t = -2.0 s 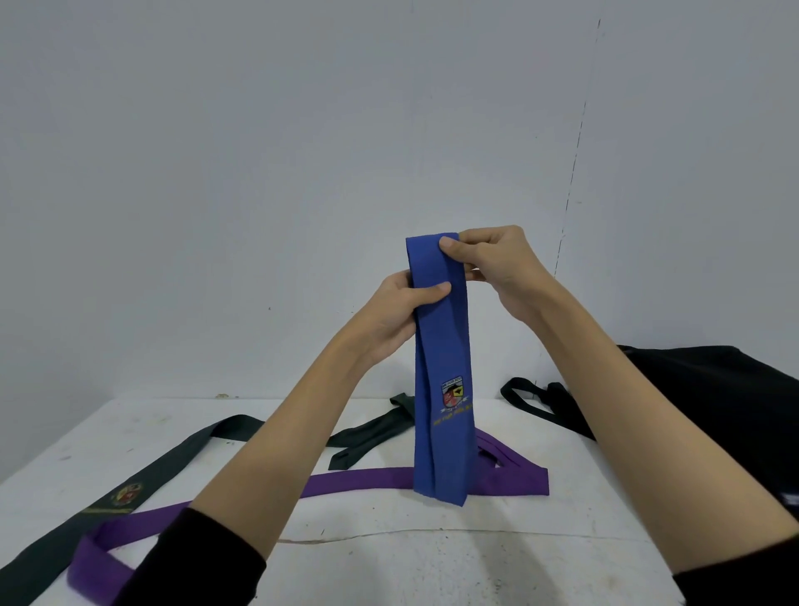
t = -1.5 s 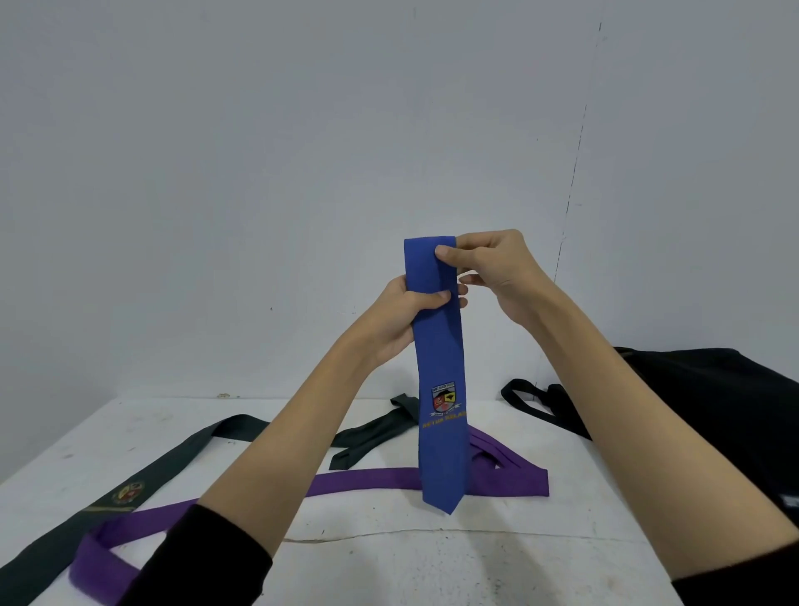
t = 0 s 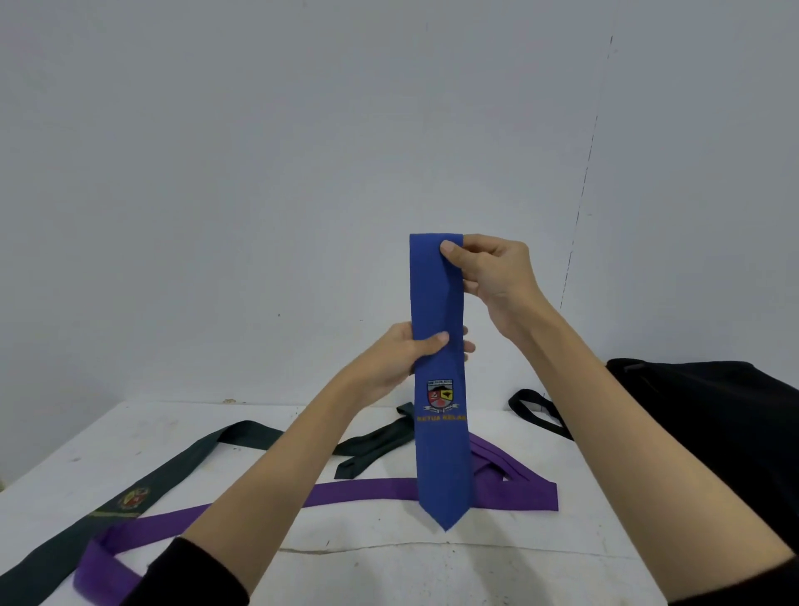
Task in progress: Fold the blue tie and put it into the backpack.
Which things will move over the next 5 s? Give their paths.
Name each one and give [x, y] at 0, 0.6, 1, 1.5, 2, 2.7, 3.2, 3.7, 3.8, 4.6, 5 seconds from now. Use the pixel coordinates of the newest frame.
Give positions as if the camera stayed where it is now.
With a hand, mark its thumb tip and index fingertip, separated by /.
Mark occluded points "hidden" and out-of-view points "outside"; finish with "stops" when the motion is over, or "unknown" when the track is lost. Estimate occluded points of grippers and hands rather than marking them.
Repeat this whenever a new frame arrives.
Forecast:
blue tie with crest: [441, 375] [432, 399] [450, 368] [410, 400] [432, 417] [434, 409] [442, 388] [439, 383] [437, 373] [447, 393] [460, 391]
left hand: [451, 331]/[463, 328] [451, 344]/[465, 341] [460, 374]/[474, 371] [439, 345]/[445, 343] [441, 354]/[455, 357] [436, 334]/[441, 330] [441, 313]/[442, 309] [431, 311]/[439, 308] [432, 305]/[438, 300] [449, 323]/[458, 319] [456, 340]/[450, 314]
right hand: [442, 247]/[439, 246] [431, 301]/[431, 333] [454, 276]/[452, 277] [451, 331]/[441, 338] [459, 333]/[442, 321] [454, 337]/[427, 342] [425, 367]/[426, 357] [424, 379]/[429, 363] [419, 399]/[425, 383] [450, 325]/[447, 320] [450, 322]/[446, 315]

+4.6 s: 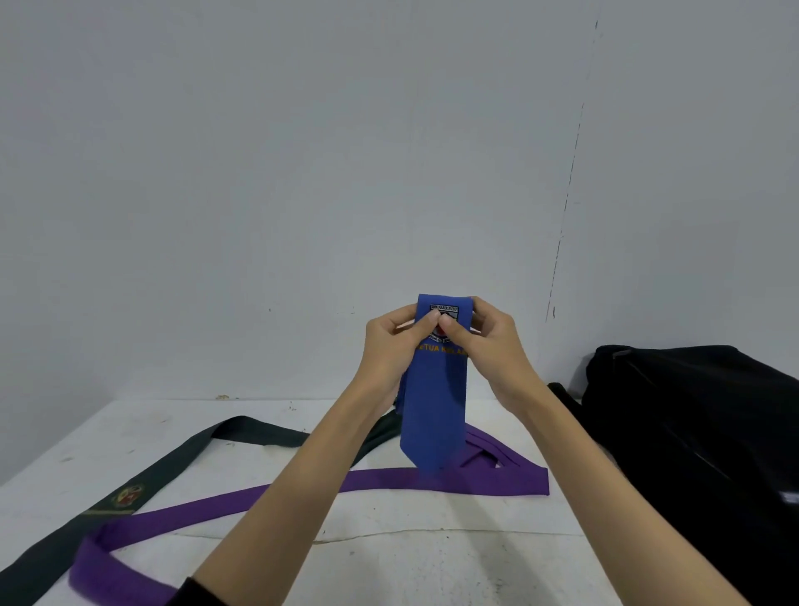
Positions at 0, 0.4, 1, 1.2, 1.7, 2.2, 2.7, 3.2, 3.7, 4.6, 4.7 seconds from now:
blue tie with crest: [437, 381] [450, 379] [421, 382] [432, 383] [452, 393] [466, 395] [466, 398] [460, 389] [458, 383] [455, 385] [454, 389]
left hand: [438, 312]/[446, 308] [445, 329]/[439, 304] [423, 321]/[433, 317] [414, 322]/[441, 320] [417, 344]/[425, 323] [418, 341]/[441, 312] [418, 348]/[432, 337] [440, 344]/[459, 335] [447, 351]/[459, 333] [433, 324]/[470, 331] [467, 357]/[469, 344]
right hand: [439, 314]/[436, 309] [439, 311]/[434, 304] [423, 331]/[430, 339] [437, 335]/[432, 334] [451, 337]/[443, 347] [457, 332]/[443, 348] [462, 333]/[444, 335] [450, 322]/[437, 316] [451, 335]/[461, 319] stops

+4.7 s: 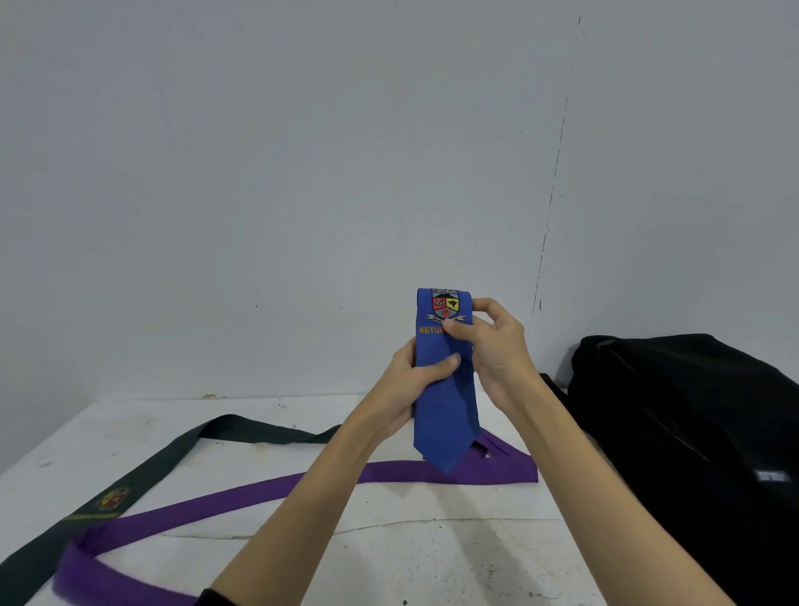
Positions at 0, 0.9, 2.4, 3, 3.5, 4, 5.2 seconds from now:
blue tie with crest: [446, 381] [435, 362] [455, 378] [550, 410] [622, 426] [662, 423] [690, 408]
black backpack: [693, 440] [693, 440] [693, 440] [693, 440] outside outside outside
left hand: [458, 349]/[459, 336] [452, 364]/[453, 338] [469, 390]/[476, 383] [553, 413]/[559, 414] [634, 412]/[639, 407] [677, 411]/[662, 381] [708, 425]/[703, 388]
right hand: [441, 323]/[452, 310] [424, 328]/[433, 306] [452, 328]/[459, 318] [556, 344]/[558, 348] [692, 416]/[695, 382] [750, 389]/[749, 375] [739, 387]/[742, 385]

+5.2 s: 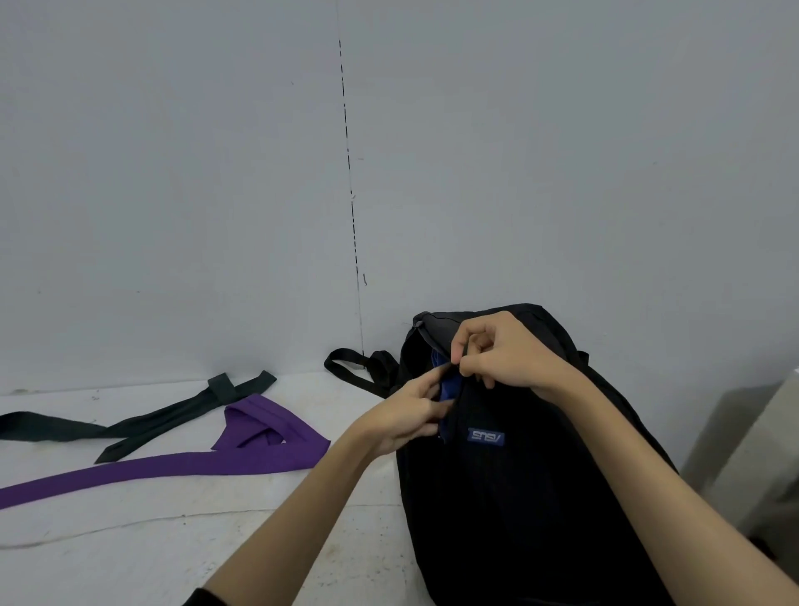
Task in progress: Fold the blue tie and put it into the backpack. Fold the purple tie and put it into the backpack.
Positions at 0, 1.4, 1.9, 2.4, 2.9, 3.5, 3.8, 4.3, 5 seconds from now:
blue tie with crest: [447, 387] [451, 417] [451, 417] [451, 417] [451, 417] [451, 417] [451, 417] [451, 417] hidden
purple tie: [137, 469] [203, 465] [162, 381] [112, 212] [43, 56] [147, 253] [167, 256] [201, 307] [184, 264]
black backpack: [524, 462] outside stops
left hand: [456, 406]/[464, 365] [191, 469]/[192, 435] [133, 419]/[125, 405] outside [86, 179]/[143, 232] [113, 52]/[87, 77] outside/[148, 16] [212, 171]/[241, 185] [133, 84]/[143, 77]
right hand: [466, 366]/[457, 364] [244, 458]/[238, 439] [176, 376]/[176, 387] [206, 263]/[196, 236] [32, 75]/[30, 131] [91, 14]/[144, 136] [102, 118]/[107, 140] [204, 98]/[213, 163] [267, 372]/[262, 356]

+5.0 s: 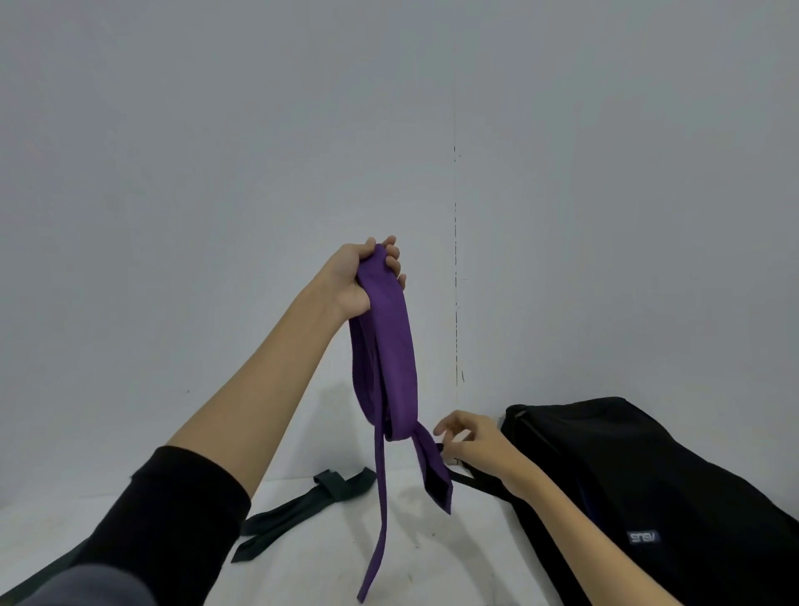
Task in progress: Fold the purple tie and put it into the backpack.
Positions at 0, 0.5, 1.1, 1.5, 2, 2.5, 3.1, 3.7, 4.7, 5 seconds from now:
purple tie: [390, 362] [389, 344] [395, 380] [387, 394] [390, 393] [389, 389] [388, 374] [418, 353] [439, 348] [419, 372]
left hand: [382, 245]/[397, 242] [353, 228]/[366, 222] [398, 240]/[411, 236] [395, 246]/[407, 233] [401, 238]/[417, 223] [391, 238]/[403, 223] [385, 205]/[393, 188] [336, 319]/[354, 334] [417, 382]/[414, 375] [397, 454]/[395, 454]
right hand: [441, 454]/[434, 440] [446, 456]/[438, 466] [397, 338]/[377, 365] [388, 402]/[384, 426] [395, 335]/[372, 356] [389, 359]/[371, 370] [388, 320]/[365, 350] [400, 323]/[396, 340] [407, 310]/[432, 329] [407, 287]/[429, 308]

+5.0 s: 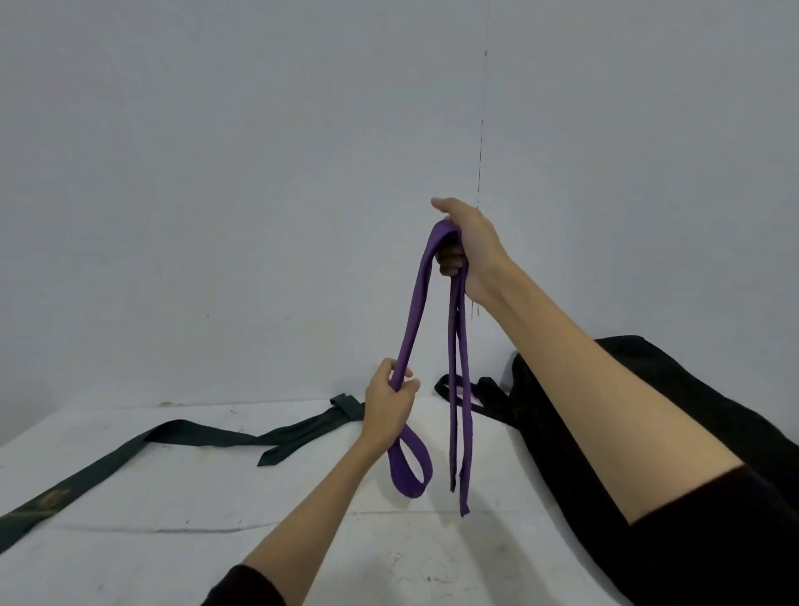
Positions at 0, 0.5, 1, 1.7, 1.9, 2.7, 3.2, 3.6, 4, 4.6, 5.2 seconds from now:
purple tie: [437, 300] [425, 304] [430, 298] [437, 361] [434, 362] [444, 378] [440, 376] [438, 387] [432, 388] [437, 360] [432, 346]
left hand: [412, 381]/[410, 380] [407, 421]/[403, 421] [413, 438]/[407, 434] [439, 305]/[459, 320] [436, 300]/[463, 314] [474, 313]/[480, 323] [465, 336]/[472, 316] [459, 339]/[470, 328] [456, 352]/[465, 339] [454, 419]/[460, 411] [443, 454]/[459, 436]
right hand: [429, 208]/[452, 231] [437, 207]/[463, 226] [445, 192]/[472, 208] [435, 221]/[455, 235] [442, 228]/[452, 242] [447, 229]/[453, 241] [440, 227]/[465, 240] [447, 215]/[471, 246] [429, 240]/[452, 238] [450, 209]/[449, 205] [445, 201]/[445, 195]

